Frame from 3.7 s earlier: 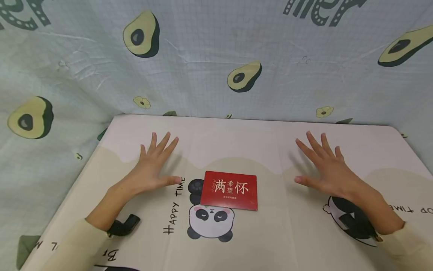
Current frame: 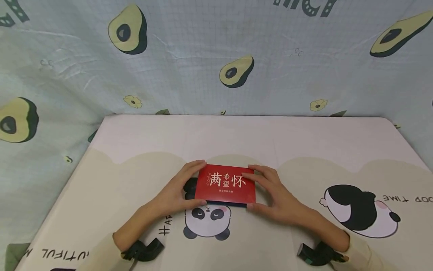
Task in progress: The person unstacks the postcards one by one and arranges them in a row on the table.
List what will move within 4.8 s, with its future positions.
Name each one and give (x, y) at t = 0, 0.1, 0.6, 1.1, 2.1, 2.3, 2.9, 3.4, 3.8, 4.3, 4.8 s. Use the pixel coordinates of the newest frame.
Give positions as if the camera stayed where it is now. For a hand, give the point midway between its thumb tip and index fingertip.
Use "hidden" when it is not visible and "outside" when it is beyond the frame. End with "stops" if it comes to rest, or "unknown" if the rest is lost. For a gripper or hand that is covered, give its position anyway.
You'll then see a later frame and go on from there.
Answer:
red postcard with large characters: (225, 184) (225, 183) (217, 170) (192, 151) (159, 134) (155, 134) (159, 137) stops
left hand: (204, 182) (204, 182) (196, 169) (176, 150) (147, 132) (144, 133) (148, 137) stops
right hand: (241, 191) (242, 191) (234, 181) (209, 161) (172, 140) (168, 141) (171, 141) stops

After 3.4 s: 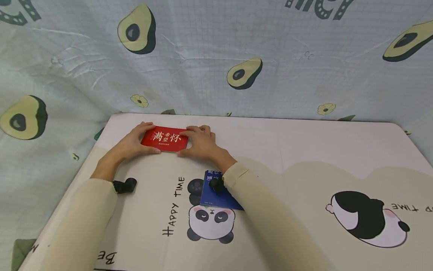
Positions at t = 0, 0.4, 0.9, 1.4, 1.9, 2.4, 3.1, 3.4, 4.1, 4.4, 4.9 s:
left hand: (155, 138) (155, 139) (155, 140) (154, 139) (154, 138) (157, 132) (176, 142) (186, 153) (206, 181) (207, 184) (206, 186)
right hand: (176, 143) (176, 144) (177, 144) (178, 143) (178, 142) (181, 141) (195, 156) (208, 166) (236, 187) (239, 192) (241, 194)

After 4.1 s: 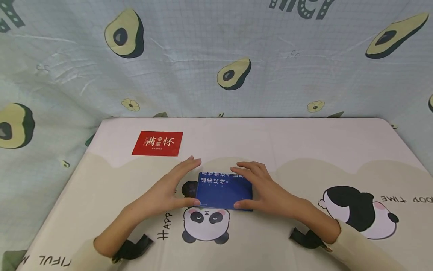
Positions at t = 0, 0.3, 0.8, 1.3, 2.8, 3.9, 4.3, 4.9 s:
blue postcard: (225, 191) (225, 191) (225, 191) (225, 190) (225, 187) (217, 156) (215, 146) (209, 142)
left hand: (198, 182) (199, 185) (199, 187) (201, 188) (203, 184) (195, 157) (194, 148) (188, 142)
right hand: (229, 187) (232, 191) (234, 193) (235, 193) (234, 193) (233, 162) (230, 152) (222, 145)

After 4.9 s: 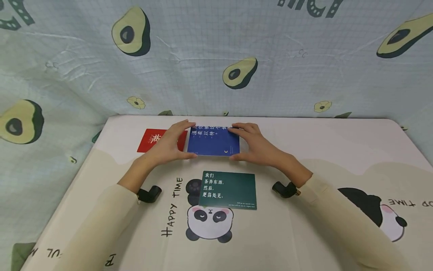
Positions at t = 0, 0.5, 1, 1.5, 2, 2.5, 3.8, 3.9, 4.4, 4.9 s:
left hand: (193, 140) (191, 142) (191, 143) (190, 143) (191, 143) (190, 143) (205, 187) stops
right hand: (227, 144) (223, 144) (221, 146) (221, 146) (223, 146) (224, 146) (237, 180) (239, 186) (243, 192) (243, 192)

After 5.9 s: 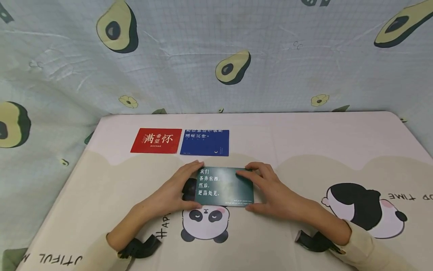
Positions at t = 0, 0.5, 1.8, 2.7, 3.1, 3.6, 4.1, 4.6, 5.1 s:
green postcard: (225, 187) (224, 185) (240, 163) (262, 142) (260, 143) (256, 145) stops
left hand: (200, 185) (200, 184) (214, 167) (237, 147) stops
right hand: (239, 190) (238, 190) (255, 171) (275, 151) (274, 149) (269, 149) stops

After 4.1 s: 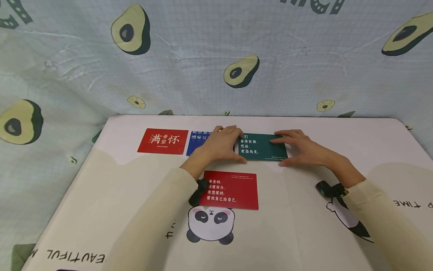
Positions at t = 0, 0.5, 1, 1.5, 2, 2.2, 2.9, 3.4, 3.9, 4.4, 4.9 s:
right hand: (272, 154) (272, 152) (271, 152) (271, 152) (271, 152) (271, 151) (271, 152) (271, 152) (275, 151) (263, 172) (249, 189)

